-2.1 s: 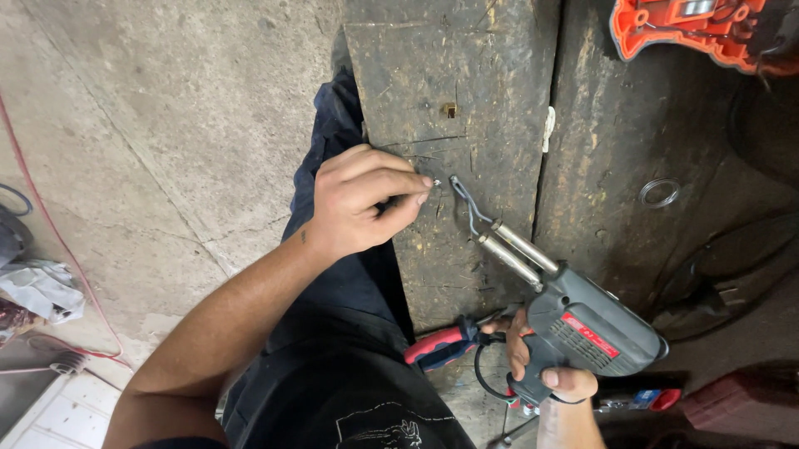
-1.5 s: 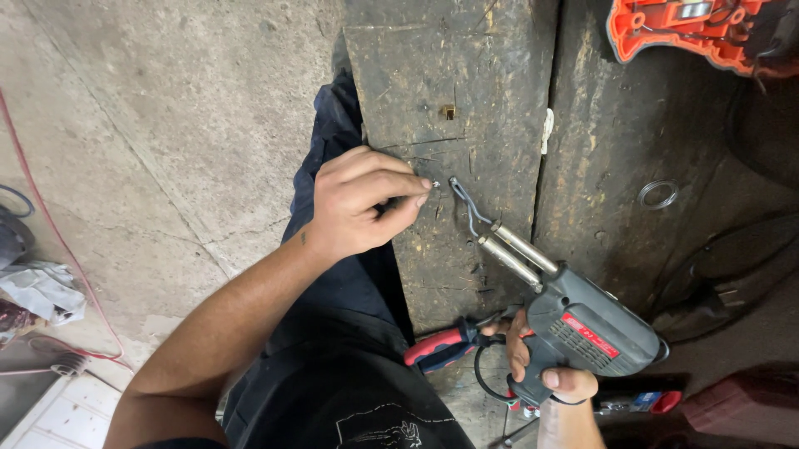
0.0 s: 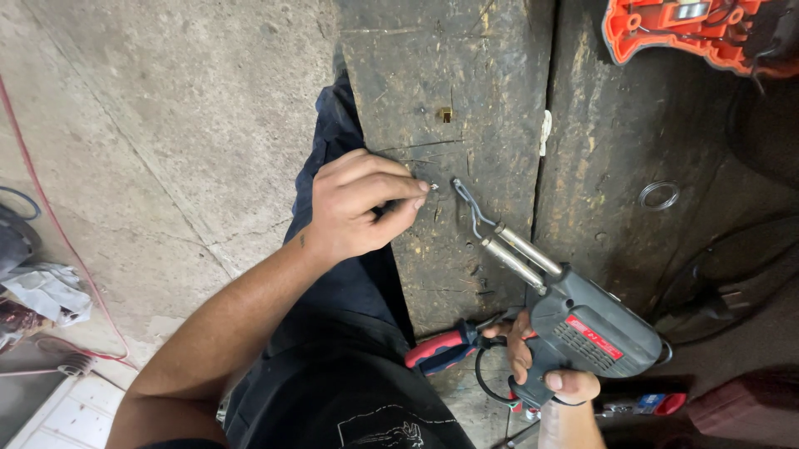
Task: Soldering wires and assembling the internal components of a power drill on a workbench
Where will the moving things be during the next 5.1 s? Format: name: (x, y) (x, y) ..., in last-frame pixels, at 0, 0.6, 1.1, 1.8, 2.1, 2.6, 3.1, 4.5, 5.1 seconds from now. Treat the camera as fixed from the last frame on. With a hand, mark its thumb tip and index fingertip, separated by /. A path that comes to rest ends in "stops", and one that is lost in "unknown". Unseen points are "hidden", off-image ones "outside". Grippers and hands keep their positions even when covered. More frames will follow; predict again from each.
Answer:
grey soldering gun: (579, 329) (581, 329) (582, 330) (583, 328) (583, 328) (583, 328) (584, 328) (584, 328) (627, 348)
right hand: (552, 378)/(529, 336) (553, 378)/(530, 335) (553, 377)/(531, 335) (553, 378)/(530, 336) (554, 377)/(530, 335) (554, 378)/(531, 334) (555, 377)/(531, 334) (555, 377)/(532, 336) (579, 431)/(550, 377)

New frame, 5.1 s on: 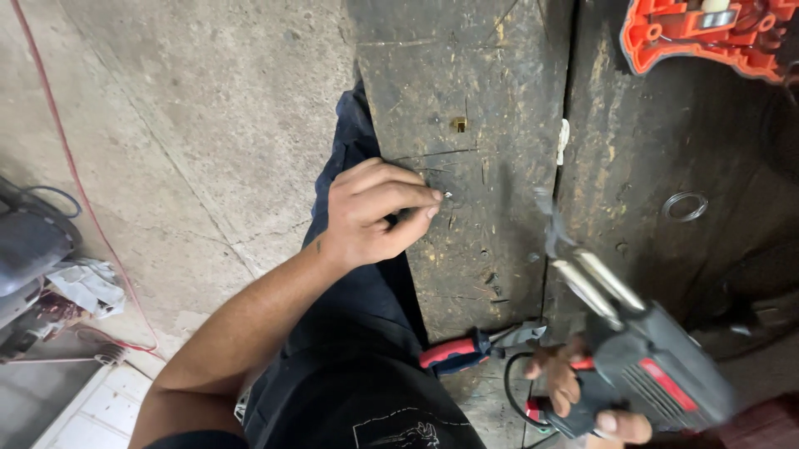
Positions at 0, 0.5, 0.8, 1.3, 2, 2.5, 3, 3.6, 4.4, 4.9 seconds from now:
grey soldering gun: (643, 364) (682, 387) (595, 322) (600, 344) (562, 362) outside outside outside outside outside
small carbon brush with copper lead: (446, 195) (457, 266) outside hidden hidden hidden outside outside outside outside
black power plug with cord: (749, 317) (749, 317) (749, 317) (749, 317) (749, 317) (749, 317) (749, 317) (749, 317) (756, 307) (777, 321)
left hand: (436, 202)/(439, 202) (444, 269)/(444, 250) outside unknown
right hand: (590, 448)/(561, 391) (570, 397)/(618, 357) (554, 357)/(618, 327) (572, 370)/(642, 345) (523, 375)/(615, 361) outside outside outside outside outside

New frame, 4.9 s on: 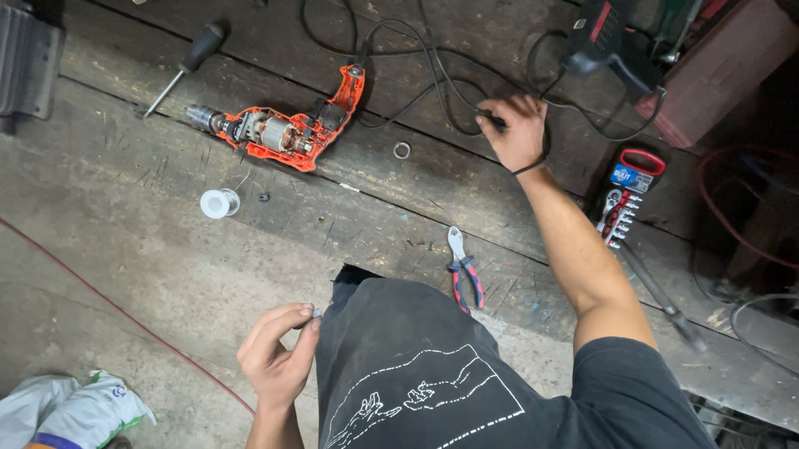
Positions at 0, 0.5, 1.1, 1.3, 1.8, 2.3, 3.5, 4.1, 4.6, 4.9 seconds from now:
right hand: (478, 118)/(481, 109) (481, 116)/(487, 104) (479, 117)/(481, 116) (480, 116)/(482, 114) (483, 112)/(484, 113) (486, 110)/(483, 116) (489, 114)/(486, 114) (497, 105)/(489, 112) stops

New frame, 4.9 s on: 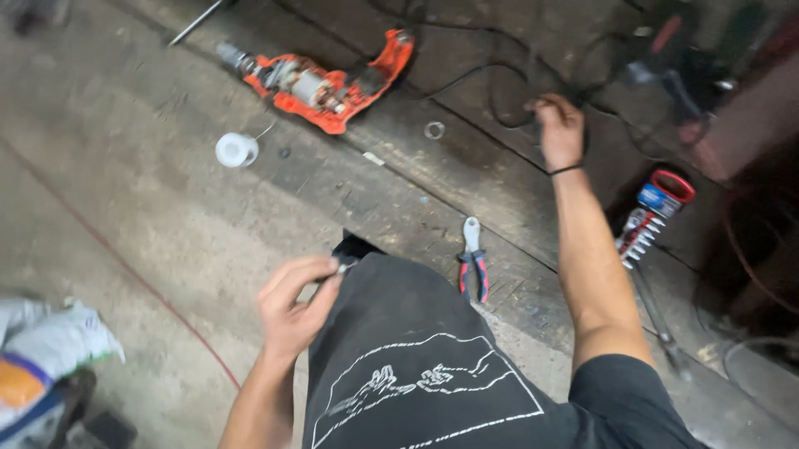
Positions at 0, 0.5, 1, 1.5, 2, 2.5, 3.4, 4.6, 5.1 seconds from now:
small carbon brush with copper lead: (343, 267) (280, 216) (256, 213) (294, 251) (321, 265) (322, 259) (320, 259) (325, 269) (319, 259)
left hand: (337, 271)/(334, 268) (279, 219)/(273, 212) (253, 217)/(251, 208) (288, 252)/(287, 246) (312, 266)/(313, 262) (314, 261)/(315, 257) (311, 256)/(313, 252) (316, 261)/(315, 264) (311, 255)/(308, 259)
right hand: (540, 103)/(533, 100) (527, 108)/(535, 102) (290, 248)/(304, 225) (294, 267)/(299, 255) (327, 274)/(334, 270) (331, 277)/(351, 247) (326, 268)/(340, 265) (328, 277)/(339, 263) (322, 267)/(331, 260)

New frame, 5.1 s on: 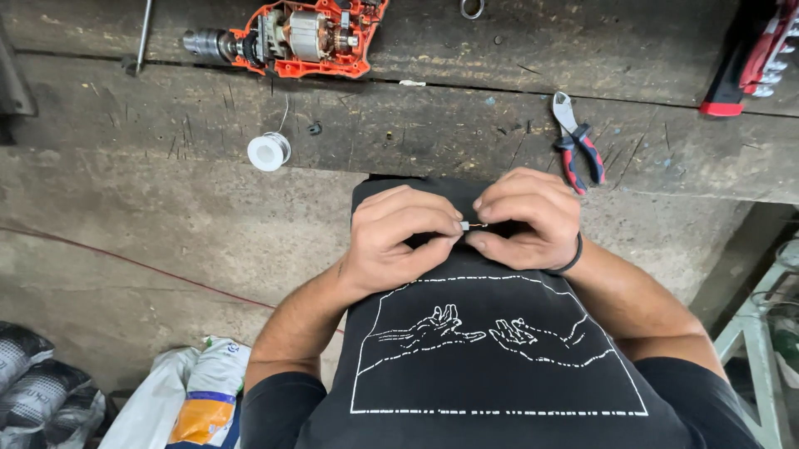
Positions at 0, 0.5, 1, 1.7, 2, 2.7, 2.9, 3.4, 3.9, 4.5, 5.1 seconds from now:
small carbon brush with copper lead: (466, 226) (466, 226) (464, 223) (457, 223) (459, 223) (404, 174) (380, 151) (448, 188) (471, 221) stops
left hand: (458, 226)/(461, 232) (459, 225)/(463, 231) (455, 226)/(457, 231) (447, 226)/(452, 230) (450, 225)/(454, 229) (397, 173)/(398, 167) (374, 158)/(374, 150) (440, 196)/(439, 183) (462, 226)/(462, 213) (456, 223)/(457, 212) (461, 222)/(463, 217)
right hand: (468, 231)/(476, 219) (467, 233)/(475, 231) (476, 237)/(484, 203) (464, 226)/(471, 220) (468, 219)/(472, 214) (488, 176)/(488, 173) (492, 189)/(505, 182) (469, 197)/(478, 172) (479, 228)/(486, 218) (471, 225)/(476, 217) (464, 220)/(464, 218)

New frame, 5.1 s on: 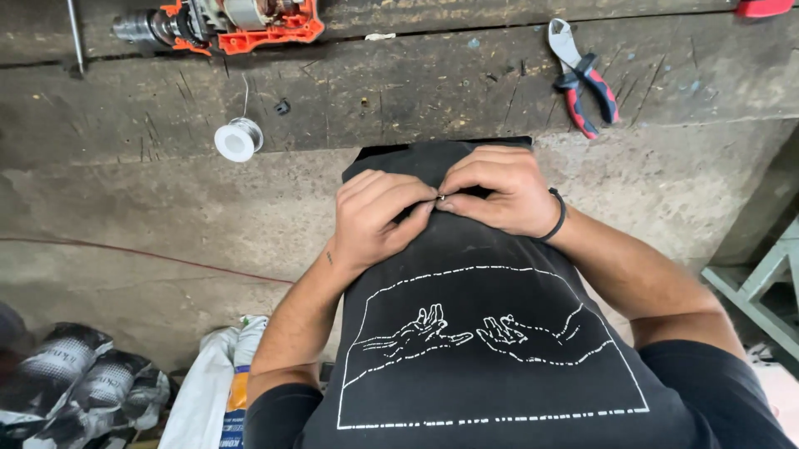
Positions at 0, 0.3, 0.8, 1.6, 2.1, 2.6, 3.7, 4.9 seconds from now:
small carbon brush with copper lead: (441, 197) (441, 198) (431, 193) (416, 98) hidden hidden hidden hidden
left hand: (436, 200)/(438, 194) (435, 200)/(436, 196) (422, 197)/(427, 192) (266, 95)/(247, 58) unknown
right hand: (439, 197)/(440, 195) (437, 200)/(441, 195) (431, 198)/(435, 190) (422, 101)/(424, 92) (437, 106)/(440, 95) (441, 127)/(447, 117) (435, 122)/(440, 110) (471, 136)/(479, 127)

